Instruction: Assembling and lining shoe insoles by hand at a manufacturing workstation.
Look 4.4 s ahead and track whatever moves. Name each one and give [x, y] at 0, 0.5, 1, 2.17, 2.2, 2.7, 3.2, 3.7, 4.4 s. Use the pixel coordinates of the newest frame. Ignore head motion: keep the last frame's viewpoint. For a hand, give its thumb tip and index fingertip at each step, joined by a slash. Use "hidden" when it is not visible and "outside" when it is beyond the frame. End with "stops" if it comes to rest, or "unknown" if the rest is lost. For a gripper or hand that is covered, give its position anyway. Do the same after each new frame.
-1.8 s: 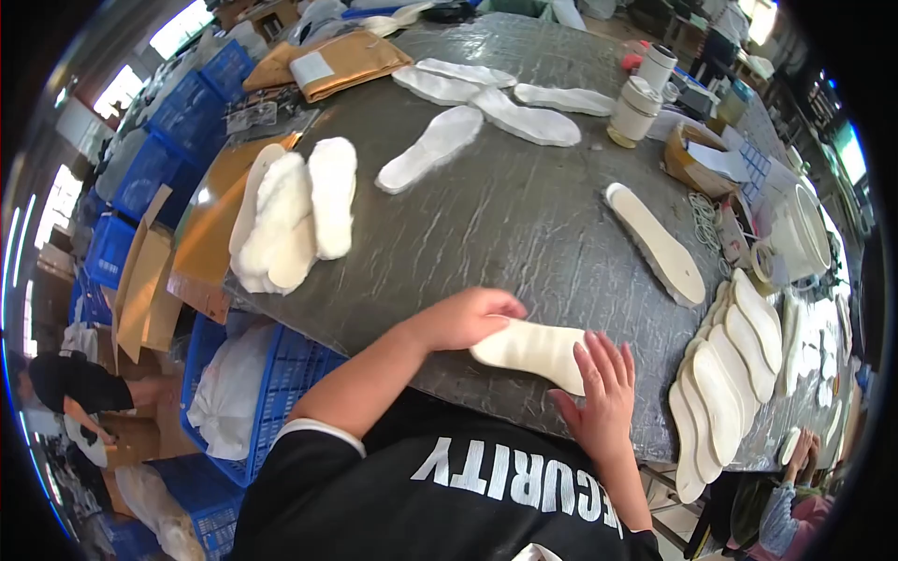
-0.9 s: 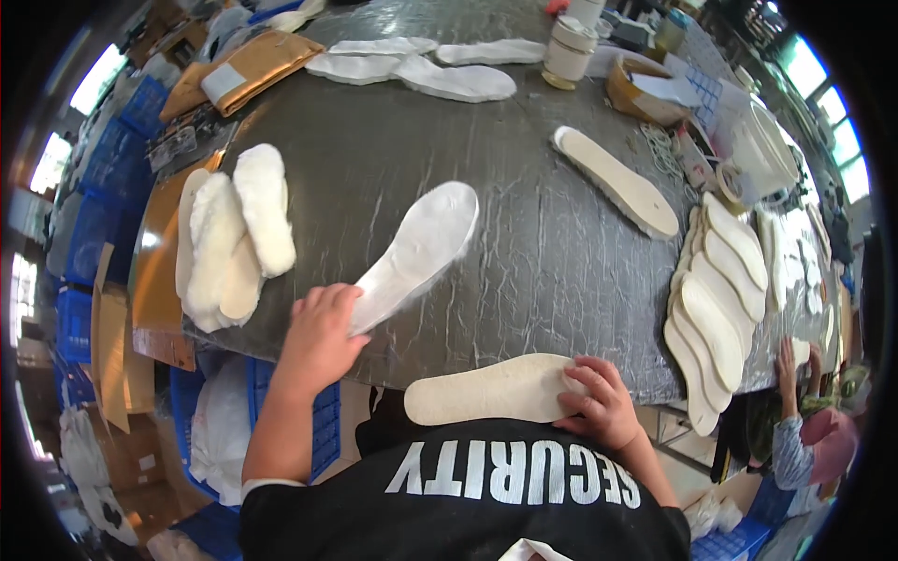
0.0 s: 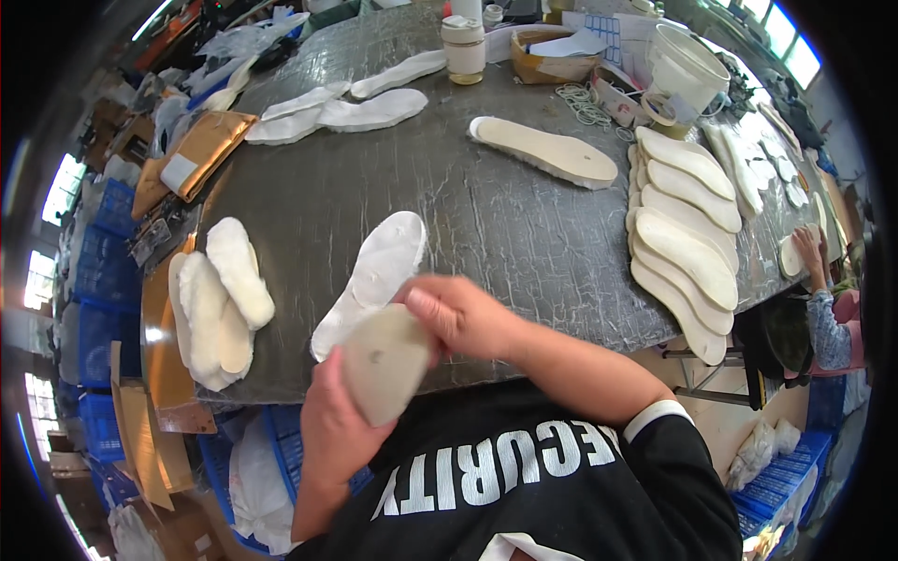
beige foam insole: [382, 367] [342, 378] [414, 408] [511, 320] [511, 320] [515, 316] [510, 318] [505, 323] [518, 320]
white fleece insole lining: [372, 278] [384, 278] [494, 316] [559, 328] [559, 328] [557, 335] [556, 335] [559, 335] [437, 296]
left hand: [396, 410]/[336, 347] [352, 438]/[322, 399] [392, 464]/[385, 396] [499, 369]/[491, 301] [500, 369]/[491, 301] [504, 359]/[493, 296] [494, 363]/[496, 298] [481, 367]/[497, 301] [506, 375]/[511, 306]
right hand: [402, 299]/[409, 313] [440, 243]/[443, 232] [574, 321]/[576, 318] [582, 317]/[559, 308] [582, 317]/[559, 308] [581, 318]/[557, 307] [582, 318]/[558, 305] [585, 316]/[560, 309] [550, 366]/[534, 276]

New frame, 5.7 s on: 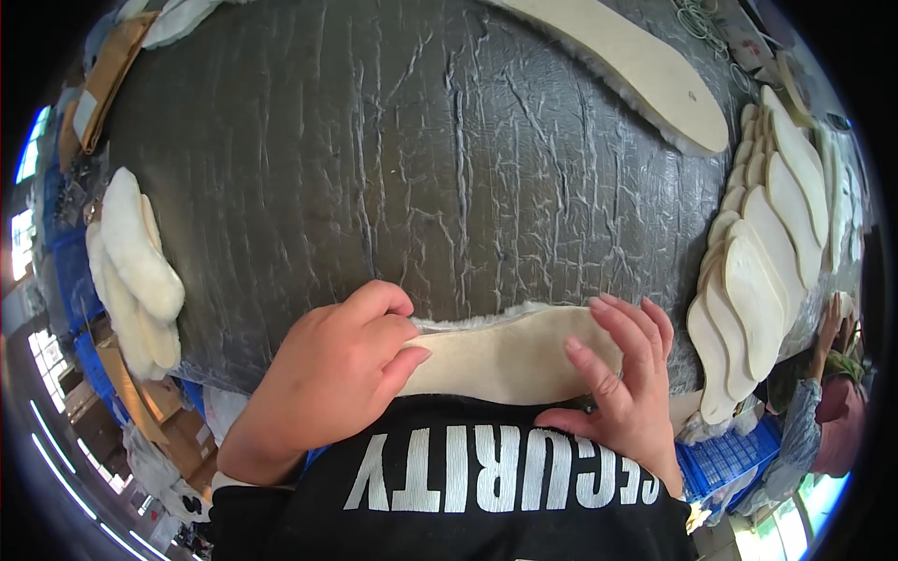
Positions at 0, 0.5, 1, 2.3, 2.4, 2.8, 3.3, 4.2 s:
beige foam insole: [498, 359] [498, 360] [499, 373] [506, 371] [506, 372] [506, 372] [501, 378] [501, 388]
white fleece insole lining: [491, 317] [412, 323] [442, 328] [446, 322] [445, 322] [450, 321] [453, 324] [475, 348]
left hand: [412, 361]/[405, 342] [333, 284]/[346, 273] [394, 308]/[396, 314] [415, 347]/[418, 348] [417, 346]/[420, 348] [426, 347]/[428, 349] [421, 358]/[433, 362] [417, 372]/[445, 345]
right hand: [542, 421]/[561, 343] [463, 372]/[452, 335] [480, 374]/[492, 355] [497, 344]/[498, 325] [495, 344]/[500, 327] [498, 341]/[503, 325] [500, 344]/[509, 328] [476, 376]/[492, 388]

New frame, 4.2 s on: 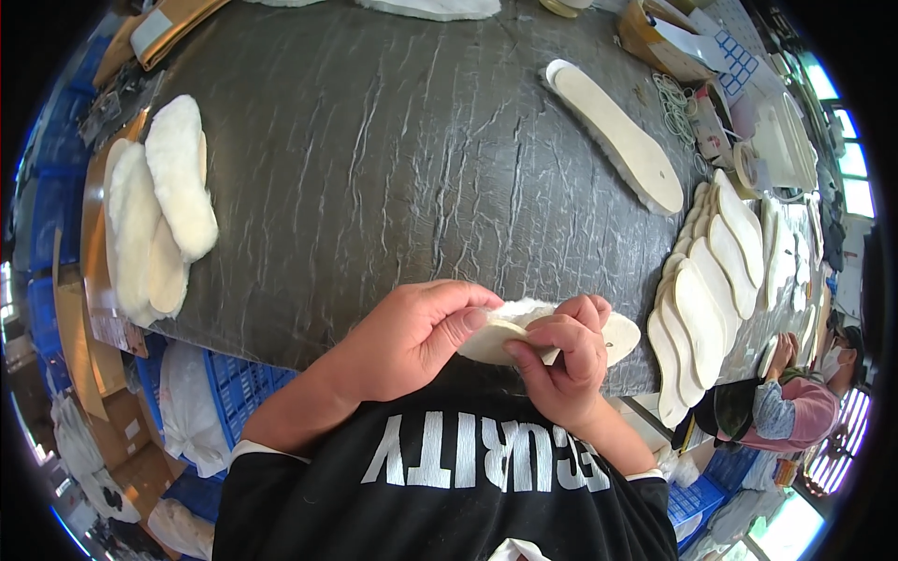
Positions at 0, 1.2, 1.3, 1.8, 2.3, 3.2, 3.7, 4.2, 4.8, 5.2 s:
beige foam insole: [536, 339] [533, 339] [525, 339] [518, 346] [520, 348] [511, 379] [513, 379] [539, 349] [551, 343] [553, 347]
white fleece insole lining: [519, 309] [509, 311] [502, 314] [492, 329] [500, 333] [511, 350] [508, 355] [460, 352] [544, 315] [483, 345]
left hand: [485, 314]/[493, 308] [472, 336]/[464, 329] [461, 337]/[455, 329] [473, 385]/[474, 328] [460, 377]/[467, 353] [483, 358]/[473, 366] [471, 345]/[468, 353] [437, 355]/[434, 363] [453, 331]/[452, 346] [474, 342]/[479, 349]
right hand: [505, 343]/[530, 339] [494, 354]/[522, 329] [499, 349]/[528, 322] [489, 368]/[511, 348] [493, 374]/[512, 351] [517, 391]/[530, 388] [508, 393]/[532, 384] [483, 385]/[488, 372] [470, 396]/[468, 380] [498, 375]/[499, 362]

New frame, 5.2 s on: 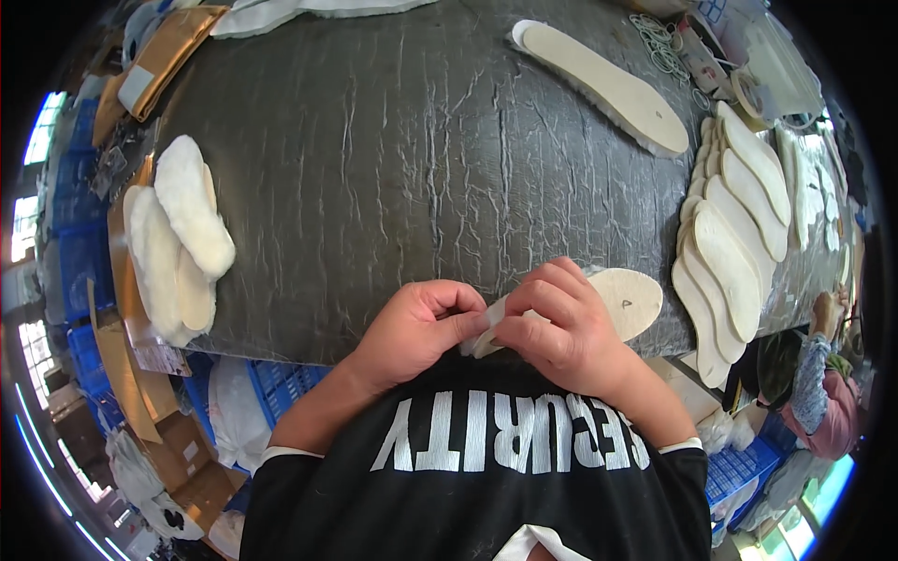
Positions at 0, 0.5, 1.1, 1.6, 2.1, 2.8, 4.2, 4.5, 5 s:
beige foam insole: [564, 311] [573, 305] [584, 316] [588, 322] [594, 321] [604, 330] [709, 330] [711, 343] [711, 365]
white fleece insole lining: [491, 317] [501, 320] [540, 296] [552, 305] [566, 299] [568, 327] [488, 263] [471, 266] [471, 269]
left hand: [483, 315]/[490, 322] [499, 307]/[505, 317] [536, 312]/[534, 320] [545, 287]/[544, 301] [566, 319]/[555, 324] [550, 320]/[545, 314] [368, 202]/[378, 219] [367, 237]/[349, 240] [349, 251]/[339, 251]
right hand: [510, 346]/[507, 332] [526, 343]/[521, 332] [514, 356]/[562, 322] [565, 319]/[579, 326] [548, 336]/[586, 338] [589, 354]/[607, 372] [771, 380]/[752, 340] [773, 391]/[751, 374] [796, 394]/[775, 391]

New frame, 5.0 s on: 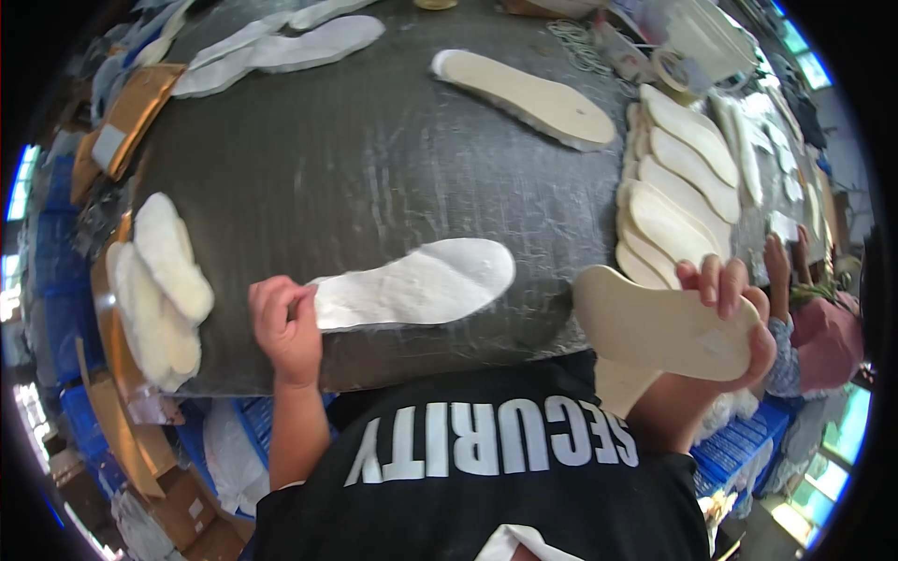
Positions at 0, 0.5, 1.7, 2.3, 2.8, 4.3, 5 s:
beige foam insole: [662, 330] [665, 312] [524, 323] [407, 268] [343, 270] [398, 317] [471, 301]
white fleece insole lining: [414, 286] [408, 295] [397, 342] [397, 342] [397, 342] [446, 326] [463, 262]
left hand: [309, 288]/[300, 288] [311, 301]/[296, 288] [393, 372]/[351, 292] [234, 389]/[188, 293] [362, 360]/[293, 299] [397, 375]/[372, 282] [468, 354]/[454, 260]
right hand: [764, 334]/[737, 337] [775, 311]/[763, 312] [512, 357]/[548, 331] [527, 250]/[511, 238] [490, 239]/[460, 206] [489, 300]/[457, 282] [536, 282]/[543, 291]

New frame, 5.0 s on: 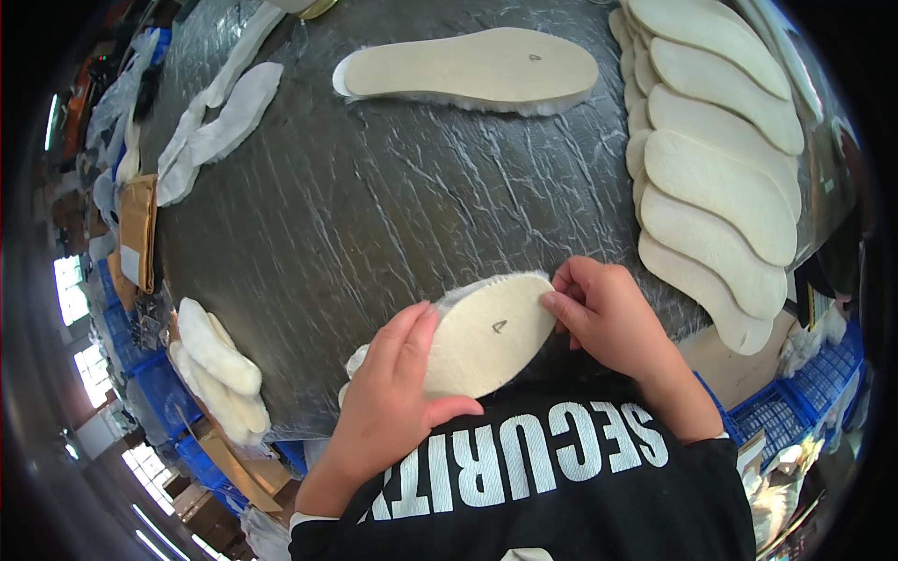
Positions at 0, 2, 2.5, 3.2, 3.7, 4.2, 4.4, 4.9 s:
beige foam insole: [463, 346] [460, 345] [459, 342] [466, 348] [467, 354] [447, 295] [468, 273] [463, 324]
white fleece insole lining: [456, 293] [460, 314] [466, 309] [462, 323] [466, 333] [450, 346] [459, 306] [496, 365]
left hand: [470, 401]/[429, 314] [412, 346]/[402, 348] [417, 346]/[406, 349] [426, 356]/[415, 348] [432, 361]/[421, 358] [386, 330]/[328, 283] [425, 382]/[391, 370] [503, 427]/[495, 417]

